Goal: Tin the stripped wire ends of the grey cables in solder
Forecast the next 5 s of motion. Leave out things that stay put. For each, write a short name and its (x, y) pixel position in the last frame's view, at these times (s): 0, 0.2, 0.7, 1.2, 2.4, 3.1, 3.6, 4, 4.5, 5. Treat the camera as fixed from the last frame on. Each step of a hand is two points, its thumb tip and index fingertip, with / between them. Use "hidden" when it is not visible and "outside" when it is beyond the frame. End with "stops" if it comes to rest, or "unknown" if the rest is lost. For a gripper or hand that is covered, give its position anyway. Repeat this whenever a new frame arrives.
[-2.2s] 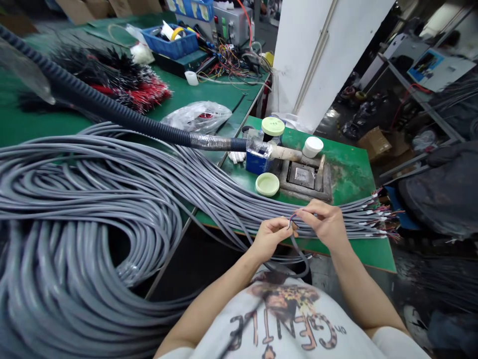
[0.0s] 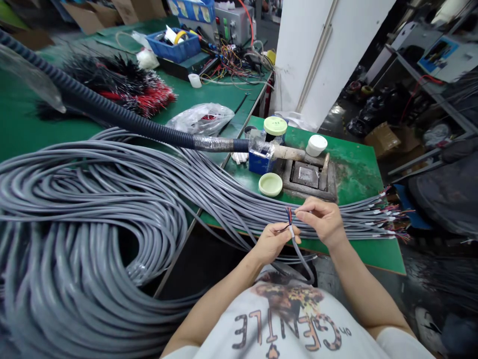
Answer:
grey cable with stripped wire ends: (299, 253) (300, 253) (294, 255) (301, 250) (307, 240) (315, 172) (314, 173) (341, 172) (338, 178) (345, 183)
left hand: (292, 233)/(298, 235) (294, 234)/(299, 235) (288, 231)/(293, 237) (295, 232)/(300, 239) (285, 208)/(292, 205) (264, 225)/(267, 215) stops
right hand: (297, 214)/(297, 215) (299, 210)/(302, 215) (294, 213)/(294, 216) (289, 215)/(293, 217) (297, 228)/(288, 221) (281, 165)/(278, 166) (278, 165)/(275, 167) (314, 159)/(310, 159) (320, 159)/(317, 160) (323, 165)/(318, 163)

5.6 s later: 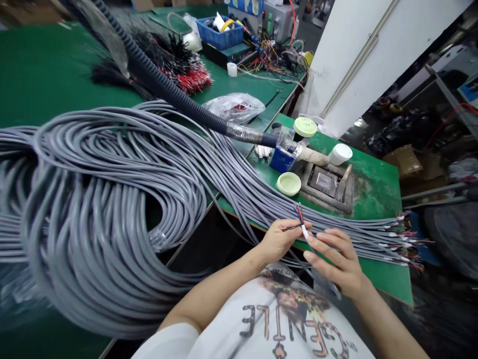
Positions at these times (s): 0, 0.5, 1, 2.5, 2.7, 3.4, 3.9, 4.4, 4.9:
grey cable with stripped wire ends: (320, 257) (320, 263) (334, 246) (348, 228) (357, 238) (348, 227) (370, 241) (413, 273) (413, 273)
left hand: (304, 229)/(310, 226) (304, 236)/(307, 237) (317, 232)/(317, 231) (316, 219)/(315, 219) (305, 222)/(309, 218) (300, 225)/(306, 220) (300, 224)/(305, 220) (325, 256)/(326, 252) (333, 269)/(331, 265)
right hand: (317, 260)/(306, 257) (317, 266)/(304, 261) (319, 244)/(318, 239) (329, 213)/(325, 216) (340, 188)/(341, 195) (329, 183)/(332, 188) (365, 198)/(364, 208) unknown

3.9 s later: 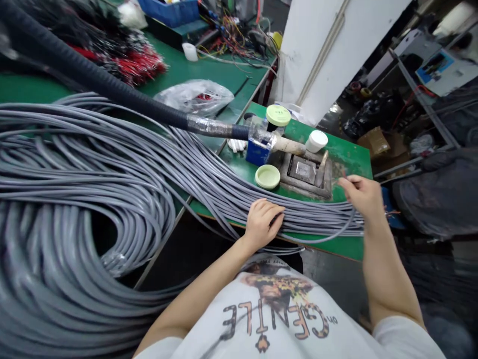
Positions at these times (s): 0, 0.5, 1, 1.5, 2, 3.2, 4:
grey cable with stripped wire ends: (345, 225) (383, 250) (383, 250) hidden hidden hidden hidden
grey cable with stripped wire ends: hidden hidden (312, 264) (327, 247) (311, 238) (300, 228) (295, 225)
left hand: (281, 216)/(286, 211) (309, 242)/(310, 238) (317, 253)/(316, 250) (316, 237)/(316, 232) (305, 226)/(304, 225) (295, 216)/(295, 213) (289, 211)/(287, 208)

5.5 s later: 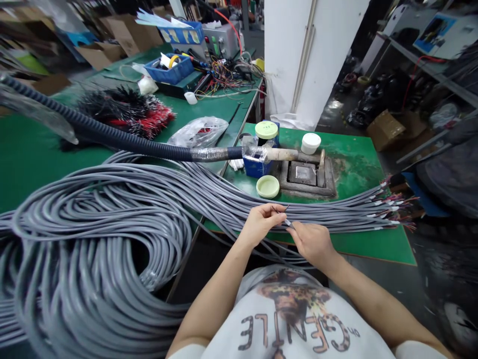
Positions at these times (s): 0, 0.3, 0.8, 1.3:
grey cable with stripped wire ends: (291, 226) (294, 227) (311, 244) (313, 242)
left hand: (287, 216)/(285, 211) (289, 215)/(283, 216) (287, 220)/(287, 219) (288, 221)/(287, 220)
right hand: (290, 229)/(294, 234) (289, 227)/(292, 237) (292, 217)/(289, 220) (290, 218)/(289, 218)

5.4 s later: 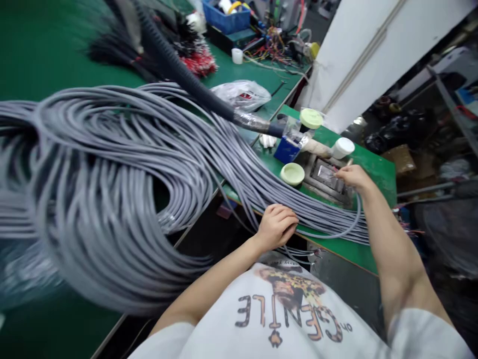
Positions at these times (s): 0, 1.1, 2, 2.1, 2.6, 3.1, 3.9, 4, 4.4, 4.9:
grey cable with stripped wire ends: hidden (361, 215) (339, 223) (339, 223) (360, 215) (356, 216) (357, 236) (357, 238) (359, 241) (341, 244)
left hand: (296, 224)/(300, 222) (296, 224)/(301, 222) (296, 223)/(300, 223) (296, 224)/(300, 222) (295, 224)/(300, 223) (295, 224)/(300, 223) (335, 212)/(331, 201) (337, 210)/(331, 203) (333, 205)/(331, 204) (334, 217)/(339, 220)

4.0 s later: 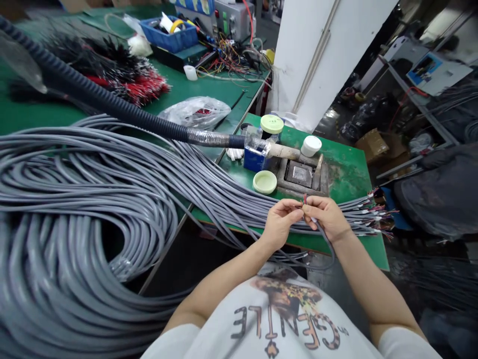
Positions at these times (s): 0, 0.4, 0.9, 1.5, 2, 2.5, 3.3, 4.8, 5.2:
grey cable with stripped wire ends: (325, 236) (327, 239) (313, 245) (296, 257) (294, 255) (287, 248) (296, 247) (287, 239) (327, 208)
left hand: (303, 212)/(299, 206) (297, 208)/(296, 208) (303, 219)/(310, 220) (296, 232)/(300, 240) (291, 232)/(292, 237) (277, 220)/(284, 224) (288, 226)/(292, 229) (273, 214)/(279, 215) (267, 213)/(272, 205)
right hand: (302, 207)/(305, 214) (312, 216)/(302, 208) (311, 225)/(306, 212) (309, 201)/(308, 203) (290, 210)/(291, 218) (299, 215)/(294, 213) (288, 208)/(288, 212) (295, 223)/(285, 215) (300, 198)/(292, 191)

